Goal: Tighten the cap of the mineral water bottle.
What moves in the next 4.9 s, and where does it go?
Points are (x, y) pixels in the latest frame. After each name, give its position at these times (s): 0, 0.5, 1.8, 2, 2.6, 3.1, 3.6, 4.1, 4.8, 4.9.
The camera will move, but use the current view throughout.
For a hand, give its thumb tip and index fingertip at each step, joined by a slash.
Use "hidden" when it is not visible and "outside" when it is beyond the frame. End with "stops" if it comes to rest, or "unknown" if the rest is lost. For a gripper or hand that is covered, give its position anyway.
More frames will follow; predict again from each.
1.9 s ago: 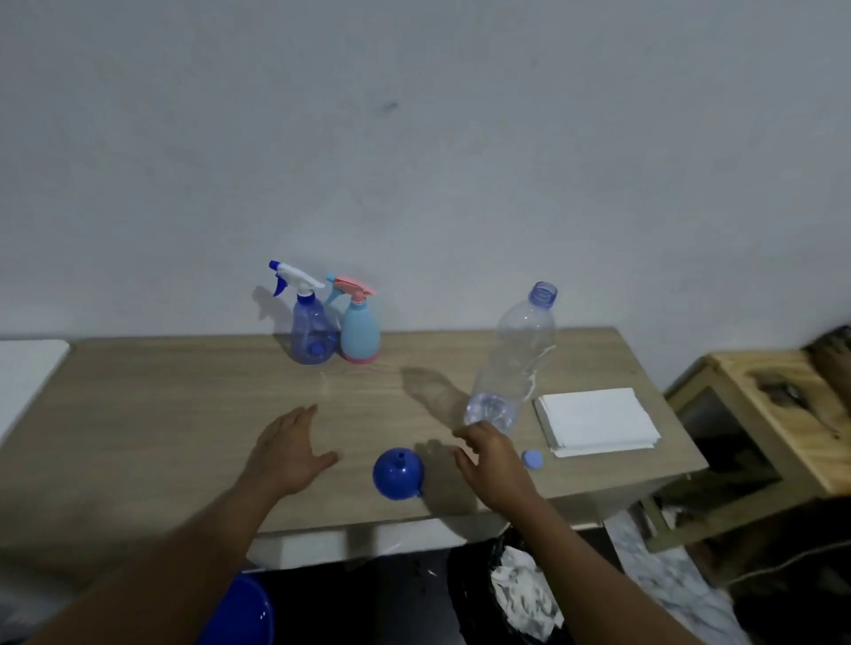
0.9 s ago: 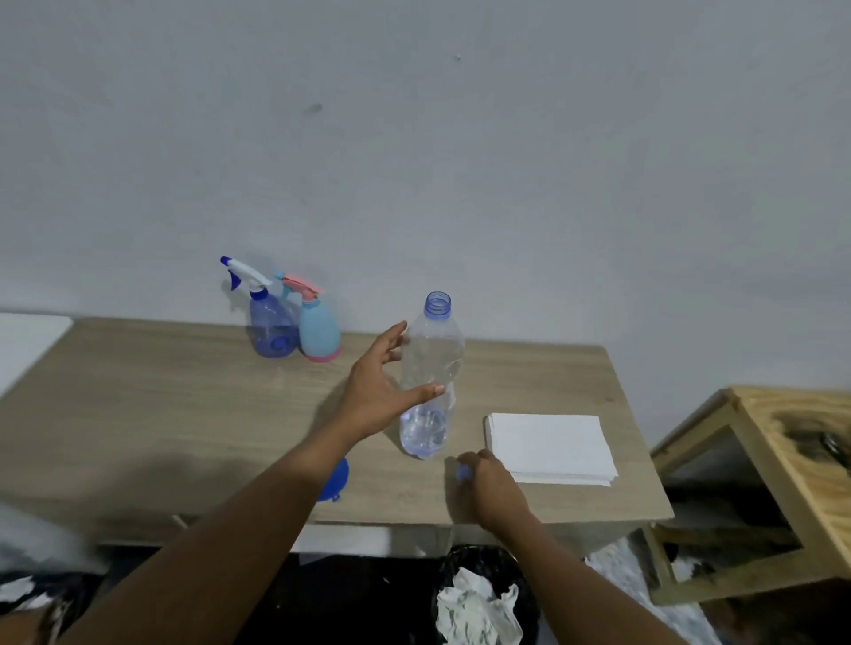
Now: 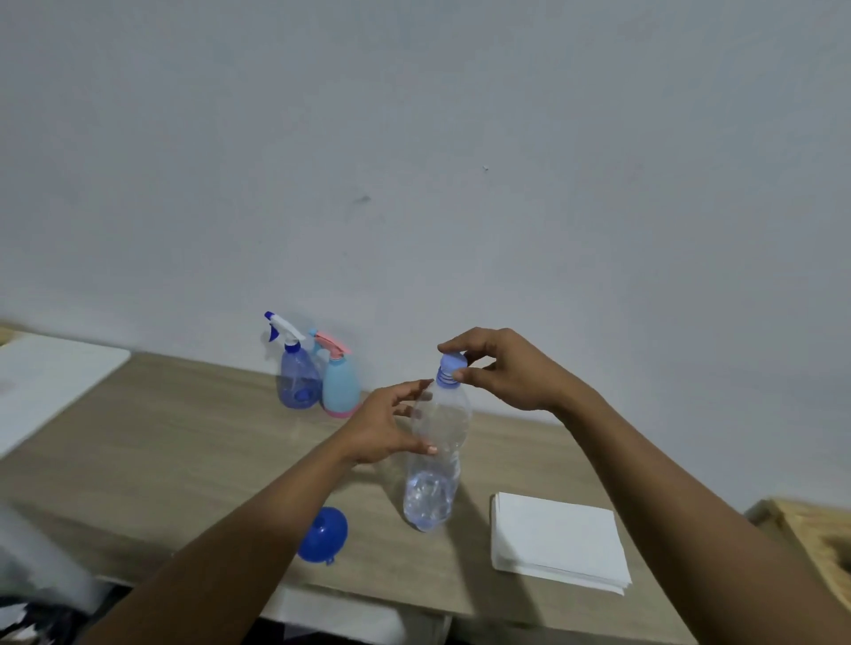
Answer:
clear plastic water bottle: (437, 446) (439, 447) (438, 447) (440, 450) (439, 447) (439, 444) (440, 451) (442, 448) (443, 433) (448, 406)
light blue bottle cap: (453, 363) (451, 370) (449, 367) (452, 368) (450, 368) (451, 366) (455, 370) (455, 376) (457, 363) (469, 336)
blue plastic funnel: (322, 535) (322, 535) (322, 535) (322, 535) (322, 535) (322, 535) (322, 535) (329, 528) (362, 463) (379, 437)
left hand: (437, 453)/(429, 382) (433, 457)/(435, 393) (433, 456)/(434, 401) (434, 459)/(436, 401) (441, 456)/(442, 397) (438, 454)/(440, 398) (440, 458)/(443, 400) (351, 541)/(326, 490) (359, 475)/(355, 443) (375, 445)/(371, 420)
right hand: (456, 369)/(442, 347) (444, 380)/(443, 362) (439, 380)/(442, 369) (442, 374)/(438, 357) (442, 377)/(438, 358) (442, 375)/(434, 360) (444, 380)/(447, 358) (422, 504)/(448, 457) (410, 483)/(438, 454) (410, 456)/(443, 426)

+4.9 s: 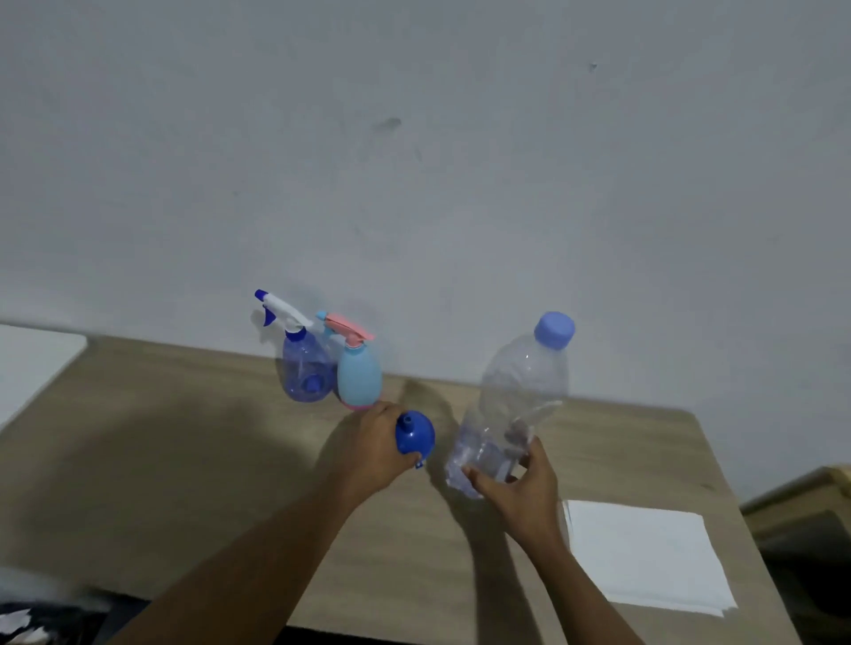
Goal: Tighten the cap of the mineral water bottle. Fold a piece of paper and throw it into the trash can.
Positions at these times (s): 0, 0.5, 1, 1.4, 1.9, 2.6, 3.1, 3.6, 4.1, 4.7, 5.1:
clear plastic water bottle: (511, 410) (496, 344) (487, 336) stops
light blue bottle cap: (555, 330) (520, 272) (507, 263) stops
blue plastic funnel: (414, 435) (424, 401) (419, 397) stops
white paper sheet: (646, 555) (646, 555) (646, 555) (646, 555) (646, 555) (651, 554) (665, 552) (693, 527) (598, 486) (280, 464) (249, 426)
left hand: (419, 460)/(408, 425) (423, 412)/(415, 388) (423, 415)/(410, 375) (535, 551)/(515, 485) (590, 529)/(571, 493) (571, 506)/(573, 510) (593, 546)/(601, 526) (596, 485)/(595, 487) (526, 483)/(514, 434) (229, 486)/(245, 438) (217, 438)/(222, 405)
right hand: (465, 474)/(502, 431) (459, 399)/(494, 366) (474, 401)/(526, 364) (635, 528)/(646, 504) (686, 557)/(686, 519) (683, 555)/(684, 521) (698, 544)/(701, 510) (744, 502)/(756, 496) (647, 481)/(639, 476) (336, 486)/(341, 442) (298, 437)/(315, 406)

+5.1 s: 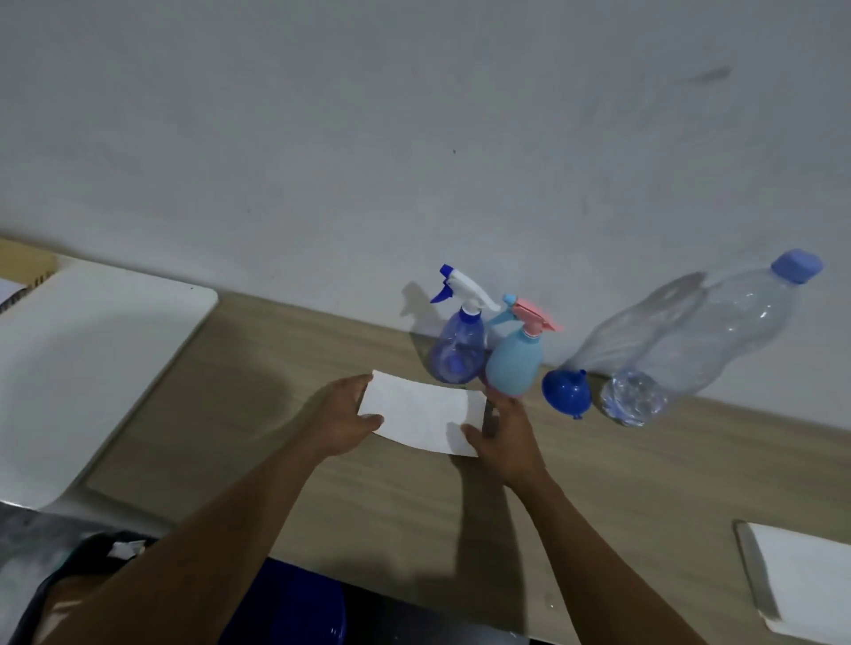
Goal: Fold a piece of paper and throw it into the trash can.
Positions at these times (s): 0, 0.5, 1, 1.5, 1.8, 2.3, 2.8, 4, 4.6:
white paper sheet: (423, 414) (418, 404) (416, 406) (463, 439) (543, 455) (625, 524) (623, 572) (447, 483) (446, 467)
left hand: (378, 419)/(374, 382) (396, 403)/(394, 374) (396, 410)/(399, 378) (458, 451)/(452, 413) (543, 467)/(541, 426) (632, 543)/(633, 494) (640, 606)/(632, 546) (435, 502)/(432, 452) (407, 483)/(420, 459)
right hand: (466, 428)/(479, 395) (420, 438)/(430, 395) (420, 416)/(430, 382) (484, 454)/(486, 416) (576, 475)/(574, 436) (672, 560)/(671, 515) (677, 620)/(673, 568) (461, 511)/(468, 466) (490, 501)/(480, 456)

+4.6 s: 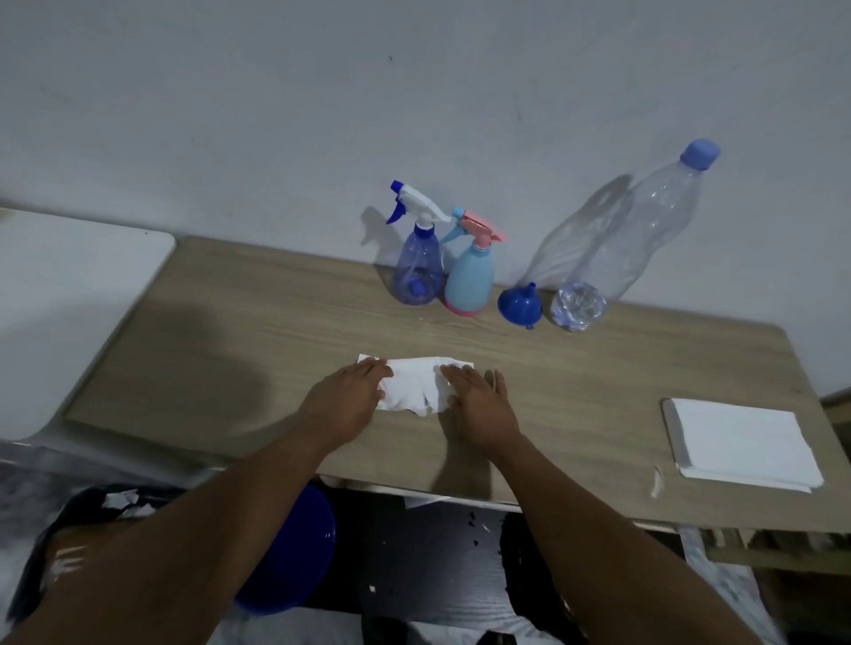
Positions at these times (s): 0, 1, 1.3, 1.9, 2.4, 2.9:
white paper sheet: (415, 383) (551, 446) (601, 494) (645, 529) (647, 606) (620, 574)
left hand: (377, 393)/(388, 372) (513, 443)/(509, 426) (582, 494)/(577, 474) (611, 527)/(615, 513) (605, 605)/(606, 587) (596, 599)/(581, 571)
right hand: (453, 400)/(442, 365) (608, 461)/(609, 459) (664, 491)/(658, 486) (706, 519)/(702, 514) (694, 618)/(702, 607) (658, 596)/(650, 568)

